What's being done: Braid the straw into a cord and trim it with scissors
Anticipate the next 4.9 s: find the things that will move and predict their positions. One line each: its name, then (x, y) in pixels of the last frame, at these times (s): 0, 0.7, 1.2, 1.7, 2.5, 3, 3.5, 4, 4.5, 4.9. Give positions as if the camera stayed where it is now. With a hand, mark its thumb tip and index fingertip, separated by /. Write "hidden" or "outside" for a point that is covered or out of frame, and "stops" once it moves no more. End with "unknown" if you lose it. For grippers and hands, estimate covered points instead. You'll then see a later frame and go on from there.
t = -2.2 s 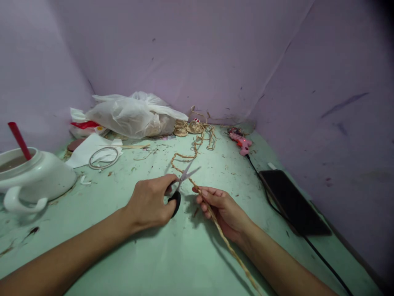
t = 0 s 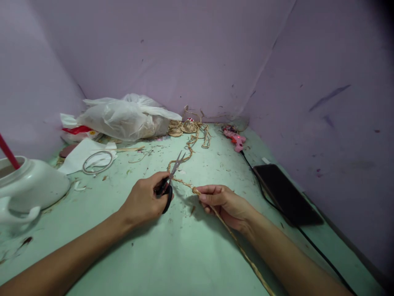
black-handled scissors: (170, 180) (179, 201) (177, 198) (172, 191) (173, 189) (174, 191) (173, 190) (173, 191) (164, 173) (163, 173)
left hand: (169, 193)/(172, 180) (169, 214)/(178, 192) (162, 208)/(174, 203) (162, 198)/(176, 181) (160, 200)/(177, 184) (158, 202)/(177, 185) (155, 199)/(177, 185) (159, 201)/(177, 182) (155, 185)/(166, 164) (156, 184)/(165, 164)
right hand: (199, 199)/(197, 191) (195, 203)/(191, 197) (194, 200)/(194, 196) (195, 194)/(193, 191) (203, 196)/(197, 189) (202, 198)/(197, 191) (201, 199)/(199, 192) (199, 200)/(195, 192) (203, 197)/(198, 187) (200, 199)/(199, 191)

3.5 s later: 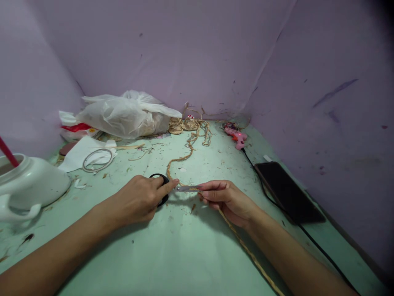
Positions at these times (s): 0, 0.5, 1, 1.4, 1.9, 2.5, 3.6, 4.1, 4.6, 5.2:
black-handled scissors: (174, 188) (174, 188) (164, 171) (164, 171) (163, 169) (160, 168) (144, 174) (143, 175) (139, 178) (139, 178)
braided straw cord: (199, 191) (197, 192) (198, 184) (198, 188) (197, 192) (197, 192) (196, 183) (196, 183) (186, 193) (180, 199)
left hand: (155, 197)/(177, 183) (159, 199)/(177, 180) (155, 183)/(166, 162) (156, 182)/(166, 162) (156, 180)/(162, 161) (155, 179)/(159, 162) (144, 181)/(137, 185) (140, 184)/(136, 185) (181, 186)/(177, 197) (177, 196)/(175, 198)
right hand: (202, 197)/(199, 190) (200, 198)/(196, 190) (204, 195)/(198, 185) (201, 197)/(200, 189) (200, 199)/(199, 193) (199, 198)/(198, 192) (199, 194)/(195, 190) (198, 194)/(194, 190) (190, 202)/(188, 201) (186, 206)/(185, 206)

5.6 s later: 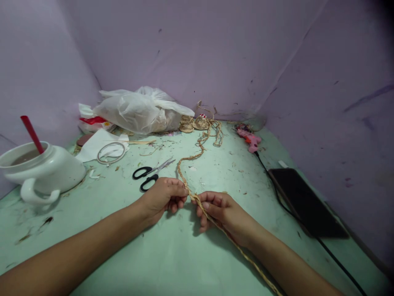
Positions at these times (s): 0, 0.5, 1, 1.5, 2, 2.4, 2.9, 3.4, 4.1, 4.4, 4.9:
braided straw cord: (194, 197) (194, 198) (194, 199) (196, 199) (196, 203) (196, 201) (196, 201) (206, 188) (204, 190) (202, 196) (200, 195)
left hand: (190, 193)/(188, 197) (188, 194)/(187, 196) (188, 194)/(185, 195) (192, 196)/(191, 200) (193, 207)/(190, 207) (195, 205)/(193, 206) (197, 205)/(194, 208) (145, 176)/(142, 177) (151, 176)/(148, 177) (152, 176)/(149, 176) (171, 178)/(167, 184)
right hand: (199, 205)/(196, 207) (199, 205)/(196, 206) (198, 212)/(198, 207) (197, 210)/(200, 205) (195, 213)/(200, 208) (195, 205)/(199, 208) (194, 207)/(198, 207) (207, 194)/(206, 194) (204, 196)/(203, 199) (202, 200)/(203, 203) (202, 199)/(197, 200)

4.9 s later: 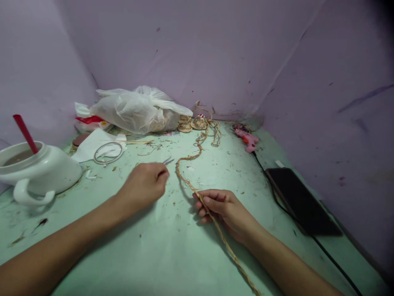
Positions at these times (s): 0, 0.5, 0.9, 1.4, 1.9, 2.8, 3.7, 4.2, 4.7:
left hand: (169, 178)/(165, 184) (194, 192)/(187, 200) (194, 193)/(188, 200) (198, 202)/(192, 206) (195, 207)/(193, 207) (193, 197)/(192, 201) (195, 190)/(191, 197) (192, 188)/(188, 197) (174, 183)/(173, 182)
right hand: (199, 199)/(195, 199) (194, 203)/(196, 206) (193, 203)/(197, 206) (195, 202)/(199, 204) (195, 200)/(200, 202) (195, 205)/(198, 205) (195, 207)/(194, 206) (196, 201)/(190, 199) (201, 197)/(197, 198)

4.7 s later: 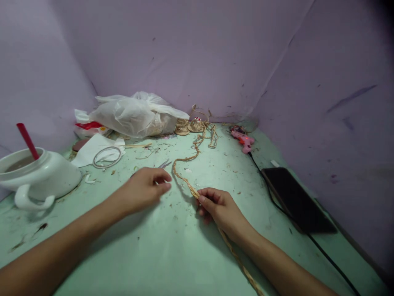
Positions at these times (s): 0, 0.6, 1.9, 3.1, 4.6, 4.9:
black-handled scissors: (157, 169) (150, 174) stops
braided straw cord: (195, 194) (195, 193) (196, 199) (194, 198) (202, 184) (203, 185)
thin white tape roll: (107, 157) (107, 157) (107, 157) (107, 157) (107, 152) (126, 161)
left hand: (170, 185)/(170, 184) (149, 178)/(146, 178) (191, 201)/(198, 203) (191, 195)/(193, 198) (111, 166)/(111, 163) unknown
right hand: (197, 198)/(194, 199) (197, 198)/(194, 199) (198, 203)/(194, 209) (195, 200)/(191, 207) (201, 187)/(202, 193) (202, 185)/(204, 191)

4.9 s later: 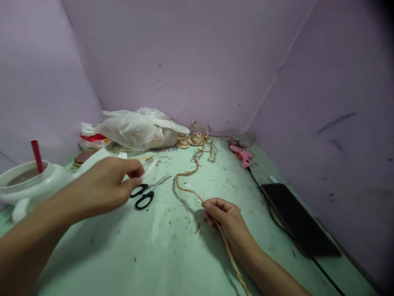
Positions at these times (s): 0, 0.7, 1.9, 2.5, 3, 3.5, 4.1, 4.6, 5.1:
braided straw cord: (203, 202) (202, 204) (201, 203) (203, 200) (203, 200) (214, 193) (213, 194) (211, 196) (205, 198)
thin white tape roll: (127, 175) (186, 204) (193, 200) (193, 200) (192, 199) (197, 195) (197, 198) (195, 201) (191, 204)
right hand: (203, 202)/(204, 208) (204, 205)/(202, 208) (205, 206)/(203, 205) (206, 204)/(205, 204) (206, 205)/(206, 204) (213, 201)/(213, 199) (212, 200)/(212, 199) (210, 203)/(209, 201) (206, 205)/(204, 205)

